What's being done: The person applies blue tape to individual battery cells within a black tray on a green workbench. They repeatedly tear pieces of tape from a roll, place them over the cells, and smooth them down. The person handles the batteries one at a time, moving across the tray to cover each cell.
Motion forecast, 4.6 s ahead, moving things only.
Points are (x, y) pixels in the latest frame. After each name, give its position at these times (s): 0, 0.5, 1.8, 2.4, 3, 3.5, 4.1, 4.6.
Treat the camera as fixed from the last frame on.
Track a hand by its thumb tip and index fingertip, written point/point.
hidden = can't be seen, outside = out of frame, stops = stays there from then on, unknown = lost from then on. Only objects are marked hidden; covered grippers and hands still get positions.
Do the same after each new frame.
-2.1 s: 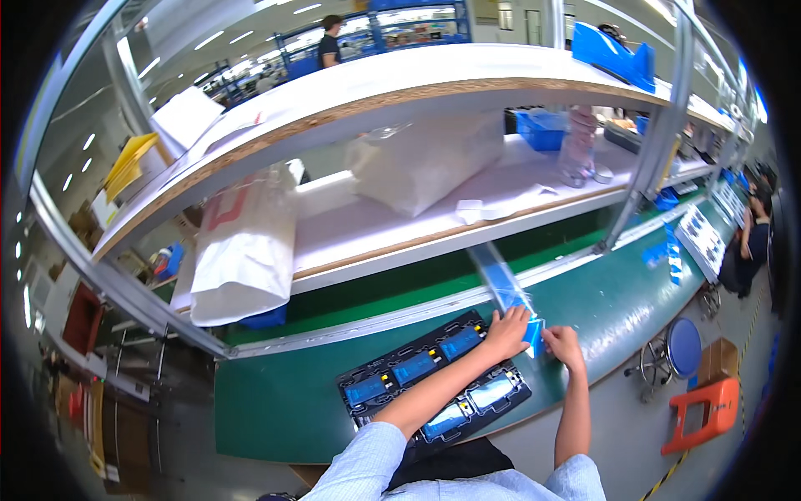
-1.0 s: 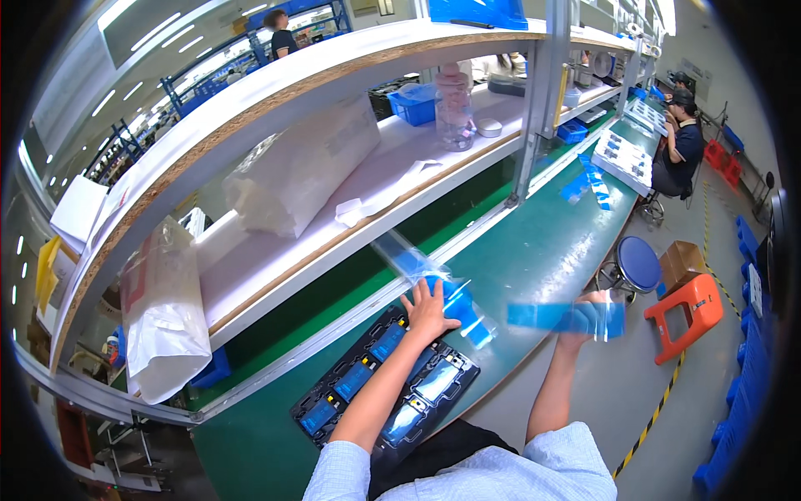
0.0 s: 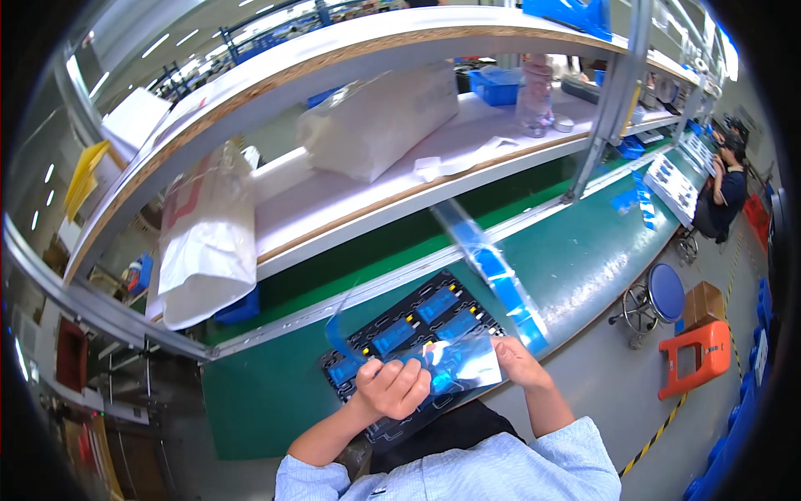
clear backing strip with blue films: (419, 366) (388, 388) (386, 451) (365, 457) (369, 452) (369, 449) (373, 444) (380, 455)
blue film piece: hidden hidden (396, 439) (371, 393) (368, 394) stops
left hand: (418, 369)/(419, 372) (404, 399)/(390, 369) (381, 440)/(375, 442) (360, 428)/(352, 414) (361, 425)/(353, 412) (362, 428)/(357, 408) (361, 427)/(359, 407) (380, 452)/(378, 433)
right hand: (490, 346)/(471, 359) (449, 375)/(458, 375) (413, 428)/(415, 427) (389, 382)/(395, 383) (387, 386)/(393, 386) (386, 386)/(392, 387) (384, 387)/(391, 375) (407, 445)/(409, 438)

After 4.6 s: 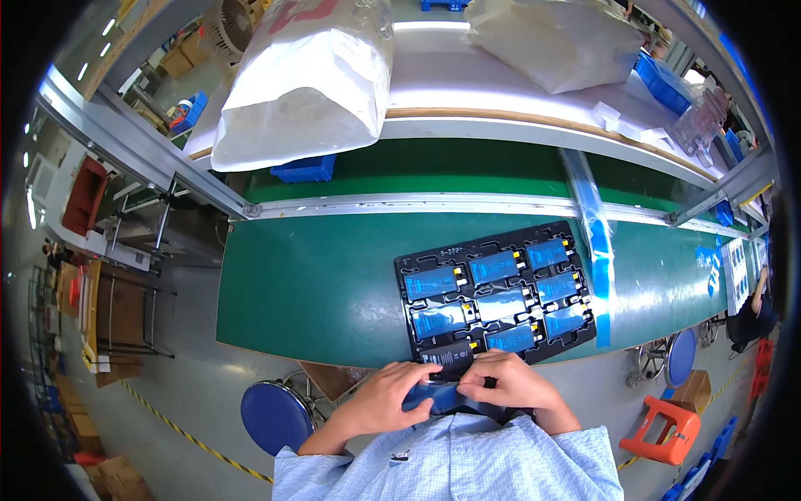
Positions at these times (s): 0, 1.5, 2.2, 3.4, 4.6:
clear backing strip with blue films: (428, 398) (413, 399) (355, 378) (353, 373) hidden
blue film piece: hidden (440, 387) (447, 358) stops
left hand: (430, 395)/(438, 372) (423, 379)/(409, 380) (419, 388)/(414, 368) (410, 384)/(423, 364) (414, 362)/(405, 353)
right hand: (462, 396)/(464, 388) (463, 385)/(465, 378) (469, 352)/(471, 353) (465, 355)/(468, 352) (583, 296)/(577, 290)

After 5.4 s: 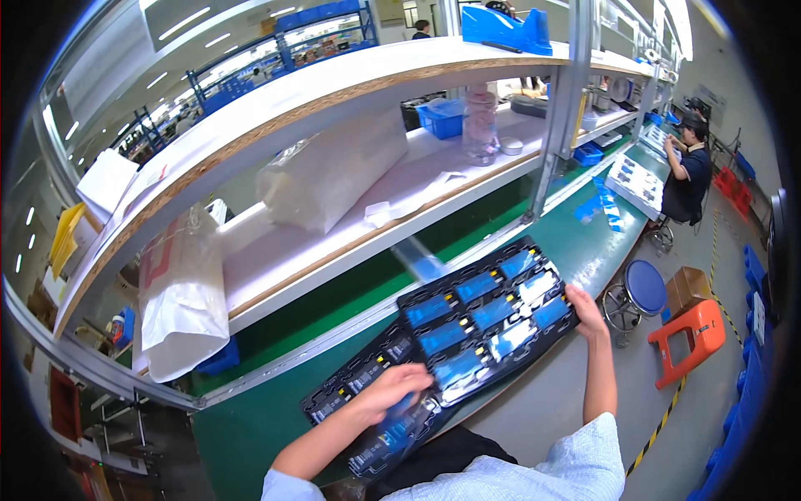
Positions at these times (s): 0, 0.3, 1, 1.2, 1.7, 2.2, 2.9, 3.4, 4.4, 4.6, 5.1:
black battery tray: (491, 316) (534, 278) (540, 269) stops
clear bag of blue film strips: (423, 263) (423, 263) (423, 263) (440, 271) (409, 279) (171, 478) (240, 289) (229, 290) (250, 296) stops
clear backing strip with blue films: (398, 420) (471, 365) (407, 328) (421, 311) (417, 298) (415, 430) (284, 390) (237, 367) (397, 447) (383, 448) (368, 444)
blue film piece: (442, 338) (499, 293) (512, 284) stops
blue film piece: (457, 367) (513, 312) (519, 308) (521, 307) stops
left hand: (430, 378)/(432, 382) (498, 316)/(493, 324) (421, 278)/(419, 292) (432, 279)/(427, 289) (407, 262)/(410, 267) (414, 337)/(426, 318) (251, 276)/(232, 264) (216, 376)/(216, 372) (369, 463)/(374, 450) (374, 482)/(373, 484) (347, 439)/(357, 432)
right hand: (567, 287)/(557, 290) (590, 257)/(584, 264) (471, 307)/(480, 303) (457, 302)/(471, 300) (439, 279)/(435, 287) (502, 387)/(468, 326) (273, 276)/(273, 278) (263, 324)/(285, 283) (431, 419)/(429, 423) (413, 420)/(411, 427) (386, 429)/(383, 437)

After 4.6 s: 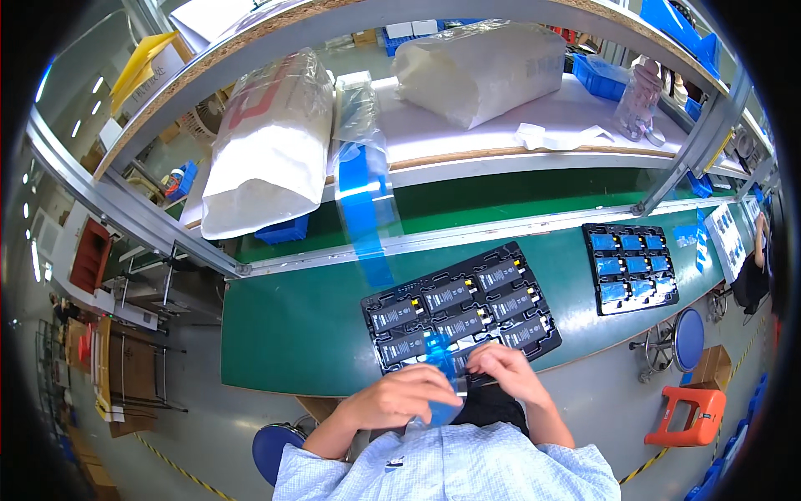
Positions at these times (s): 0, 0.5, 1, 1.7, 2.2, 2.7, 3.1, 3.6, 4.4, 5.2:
clear backing strip with blue films: (441, 380) (426, 369) (438, 352) (419, 391) (370, 377) (353, 384) (392, 375) (394, 375) (396, 376) (403, 388)
blue film piece: hidden hidden hidden hidden (404, 367) (412, 318) (397, 318) stops
left hand: (420, 415)/(419, 418) (409, 357)/(424, 353) (426, 374)/(440, 338) (421, 398)/(421, 363) (354, 360)/(350, 366) (332, 352)/(341, 363) (379, 352)/(378, 333) (381, 351)/(378, 334) (380, 355)/(384, 331) (396, 374)/(395, 345)
right hand: (480, 360)/(472, 366) (448, 359)/(440, 367) (442, 372)/(441, 375) (430, 396)/(429, 390) (432, 359)/(434, 354) (433, 308)/(435, 312) (415, 309)/(421, 311) (416, 310)/(421, 312) (413, 312)/(419, 309) (410, 376)/(415, 380)

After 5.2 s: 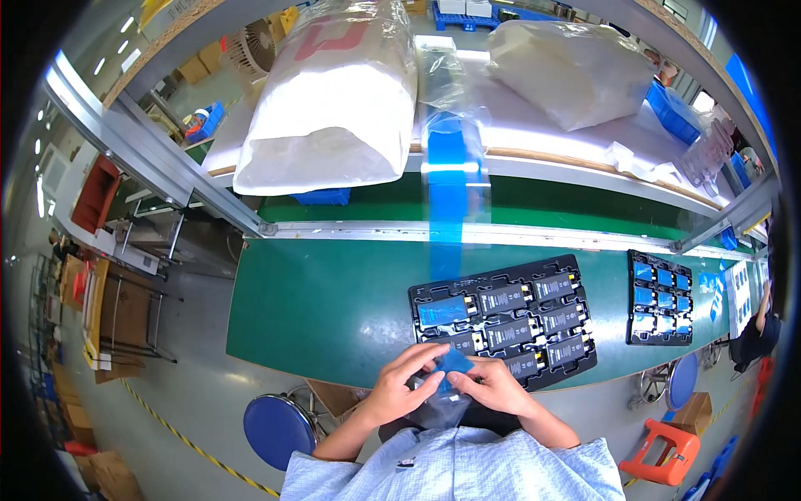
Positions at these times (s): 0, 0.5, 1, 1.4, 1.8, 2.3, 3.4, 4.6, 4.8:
clear backing strip with blue films: (443, 391) (437, 402) (430, 414) (432, 423) (418, 419) (360, 402) (416, 405) (409, 415) (380, 404)
blue film piece: (452, 366) (459, 376) (450, 395) (456, 410) (452, 405) (483, 344) (448, 347) stops
left hand: (439, 376)/(446, 346) (449, 380)/(452, 367) (452, 403)/(446, 397) (439, 404)/(457, 389) (435, 398)/(453, 389) (360, 370)/(364, 363) (421, 372)/(424, 358) (405, 380)/(410, 372) (368, 413)/(375, 418)
right hand: (452, 379)/(453, 382) (457, 389)/(457, 382) (469, 401)/(466, 391) (472, 405)/(468, 401) (464, 397)/(461, 391) (504, 345)/(503, 346) (468, 345)/(473, 344) (489, 344)/(500, 347) (499, 347)/(508, 350)

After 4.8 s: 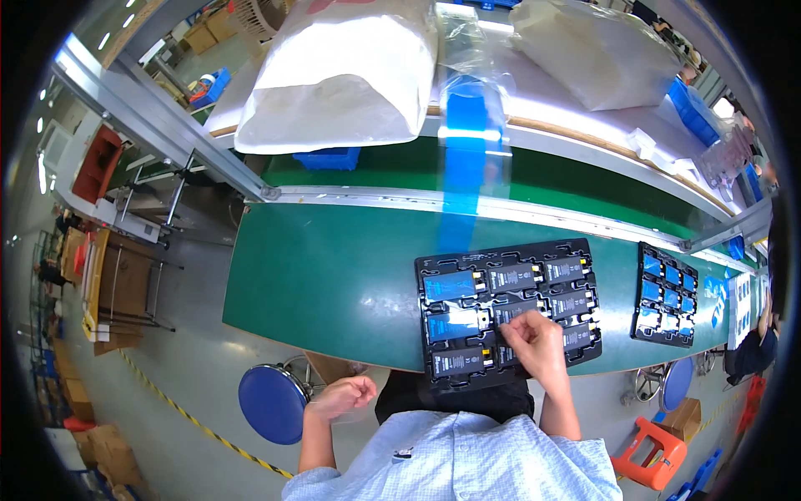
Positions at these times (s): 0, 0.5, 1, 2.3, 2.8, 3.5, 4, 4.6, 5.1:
clear backing strip with blue films: (378, 379) (346, 362) hidden hidden hidden hidden hidden hidden hidden
clear backing strip with blue films: (459, 210) (459, 210) (473, 230) (515, 349) (467, 317) (456, 335) (449, 389) (447, 390) (342, 393)
blue film piece: hidden hidden hidden hidden hidden hidden hidden (455, 386) (524, 341)
left hand: (365, 389)/(372, 394) (318, 358)/(328, 362) (316, 349)/(309, 349) (524, 350)/(530, 325) (467, 345)/(471, 339) (470, 355)/(467, 316) (463, 360)/(469, 351) (461, 382)/(458, 374) (385, 380)/(368, 389)
right hand: (504, 328)/(513, 331) (488, 228)/(498, 212) (491, 262)/(486, 257) (559, 336)/(559, 338) (530, 316)/(516, 325) (498, 351)/(503, 350) (480, 375)/(474, 364) (468, 387)/(464, 373) (540, 338)/(538, 341)

